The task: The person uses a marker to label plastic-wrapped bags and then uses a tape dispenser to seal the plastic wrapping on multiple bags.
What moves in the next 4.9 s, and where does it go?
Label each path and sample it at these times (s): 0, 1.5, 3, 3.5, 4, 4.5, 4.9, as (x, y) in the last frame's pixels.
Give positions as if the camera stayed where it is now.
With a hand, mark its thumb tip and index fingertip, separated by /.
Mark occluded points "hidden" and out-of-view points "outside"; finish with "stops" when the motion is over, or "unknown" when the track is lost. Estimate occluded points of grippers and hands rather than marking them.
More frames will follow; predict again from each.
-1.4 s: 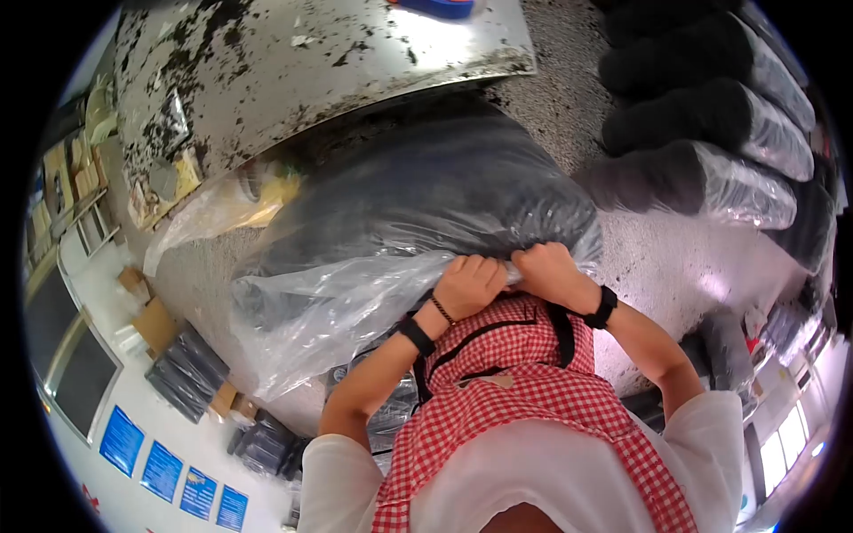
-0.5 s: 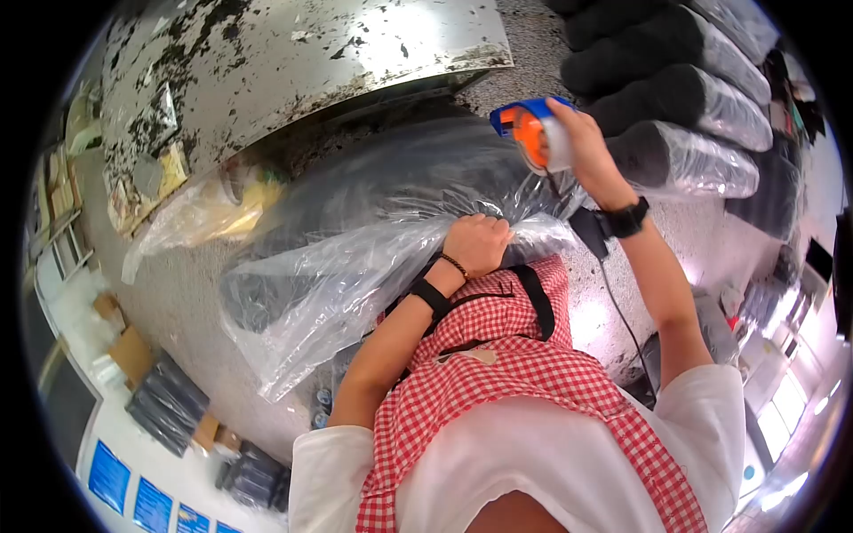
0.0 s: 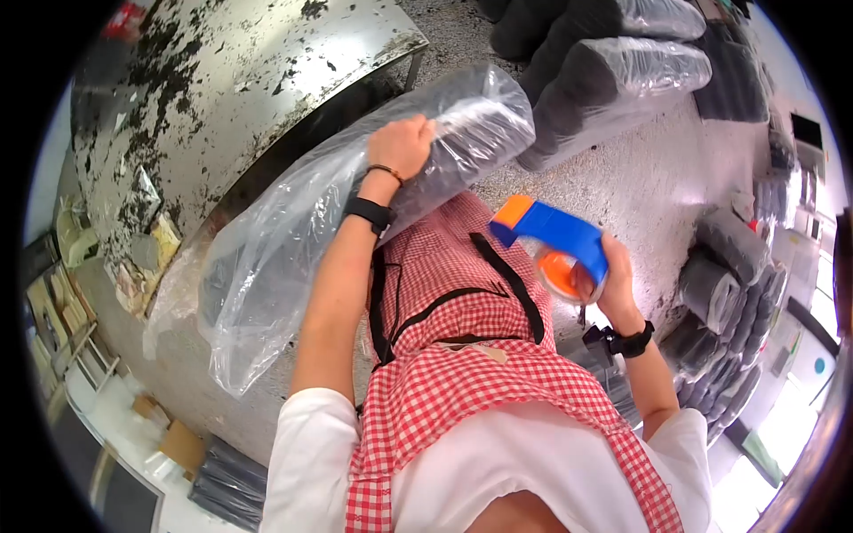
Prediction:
plastic-wrapped bundle of black rolls: (367, 193) (446, 193) (455, 156) (431, 187) (450, 178) (422, 176) (414, 199)
blue and orange tape dispenser: (557, 247) (613, 206) (571, 138) (543, 128) (593, 158) (572, 134) (439, 37)
left hand: (434, 118)/(420, 129) (487, 188)/(463, 140) (526, 138)/(513, 130) (471, 264)/(464, 223) (470, 249)/(456, 216) (560, 164)/(548, 161) (437, 303)/(390, 246)
right hand: (606, 226)/(585, 244) (642, 205)/(624, 209) (573, 126)/(576, 134) (553, 134)/(551, 120) (578, 156)/(585, 156) (572, 131)/(572, 126) (443, 50)/(449, 34)

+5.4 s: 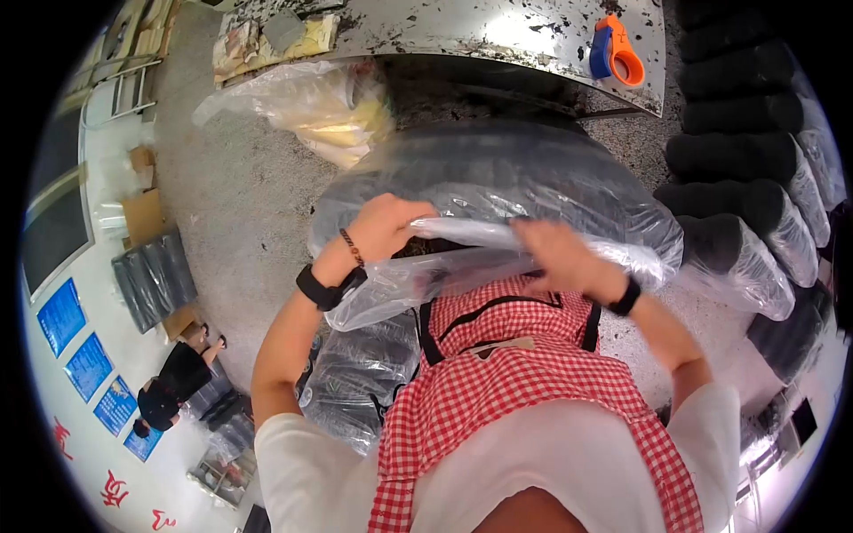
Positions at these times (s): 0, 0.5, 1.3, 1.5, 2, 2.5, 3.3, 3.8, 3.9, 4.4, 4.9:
plastic-wrapped bundle of black rolls: (493, 200) (471, 217) (501, 197) (494, 188) (548, 179) (532, 154) (458, 170) (445, 152) (432, 147) (447, 138) (438, 172)
blue and orange tape dispenser: (614, 53) (614, 53) (614, 53) (614, 53) (614, 53) (619, 49) (535, 178) (563, 178) (545, 166) (624, 186) (505, 153)
left hand: (406, 241)/(432, 223) (268, 272)/(281, 259) (462, 181)/(444, 198) (436, 208)/(419, 191) (502, 196)/(505, 175) (516, 179)/(506, 177) (514, 188)/(502, 187) (516, 145)/(504, 136) (516, 145)/(506, 131) (507, 144)/(503, 141) (506, 175)/(500, 172)
right hand: (524, 278)/(514, 221) (515, 243)/(518, 214) (509, 241)/(533, 188) (507, 218)/(528, 190) (507, 218)/(524, 187) (598, 56)/(618, 57) (572, 149)/(556, 160) (610, 198)/(594, 193) (604, 187)/(575, 184) (699, 196)/(670, 217) (551, 141)/(534, 156)

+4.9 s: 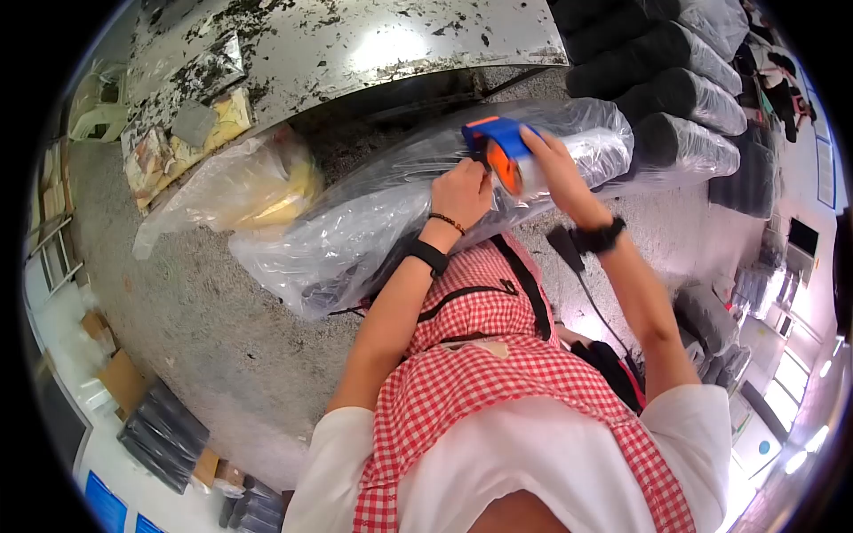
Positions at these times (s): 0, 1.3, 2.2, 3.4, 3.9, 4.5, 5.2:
plastic-wrapped bundle of black rolls: (426, 197) (414, 205) (433, 197) (433, 186) (423, 204) (445, 158) (493, 176)
blue and orange tape dispenser: (504, 152) (389, 28) (352, 60) (418, 20) (319, 186) (398, 286) (598, 230)
left hand: (489, 173)/(482, 172) (351, 276)/(277, 291) (367, 267)/(355, 238) (368, 243)/(361, 245) (371, 251)/(358, 248) (337, 188)/(323, 172) (372, 163)/(369, 159)
right hand: (528, 128)/(514, 146) (397, 53)/(400, 27) (388, 273)/(386, 250) (408, 45)/(424, 39) (325, 136)/(334, 159) (416, 294)/(422, 287) (579, 223)/(590, 219)

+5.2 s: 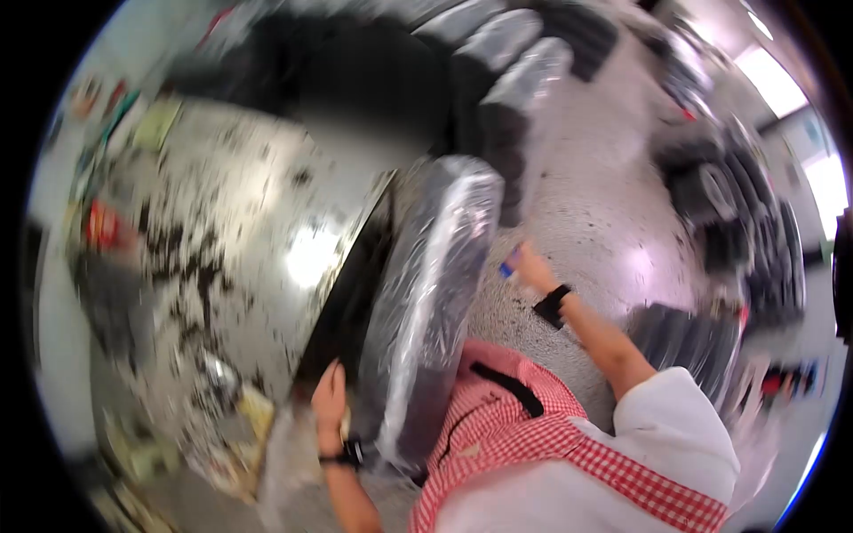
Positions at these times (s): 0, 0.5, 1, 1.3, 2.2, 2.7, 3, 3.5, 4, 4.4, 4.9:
plastic-wrapped bundle of black rolls: (426, 306) (444, 322) (482, 352) (487, 353) (454, 336) (443, 333) (464, 338) (469, 335) (554, 327) (546, 329) (452, 295)
blue and orange tape dispenser: (512, 264) (510, 165) (563, 215) (580, 249) (441, 307) (436, 310) (507, 267) (542, 264) (605, 221) (607, 196) (502, 137)
left hand: (355, 376)/(353, 372) (424, 471)/(435, 459) (484, 480)/(481, 468) (511, 471)/(507, 468) (445, 346)/(436, 347) (440, 346)/(430, 345) (468, 394)/(459, 401) (497, 431)/(495, 429) (546, 469)/(529, 474) (502, 469)/(498, 474) (371, 468)/(378, 470)
right hand: (509, 262)/(513, 249) (502, 171)/(513, 171) (566, 218)/(567, 218) (580, 254)/(581, 249) (457, 316)/(449, 312) (447, 317)/(446, 315) (508, 278)/(508, 276) (534, 263)/(534, 263) (593, 228)/(589, 235) (581, 204)/(581, 210) (487, 153)/(494, 158)

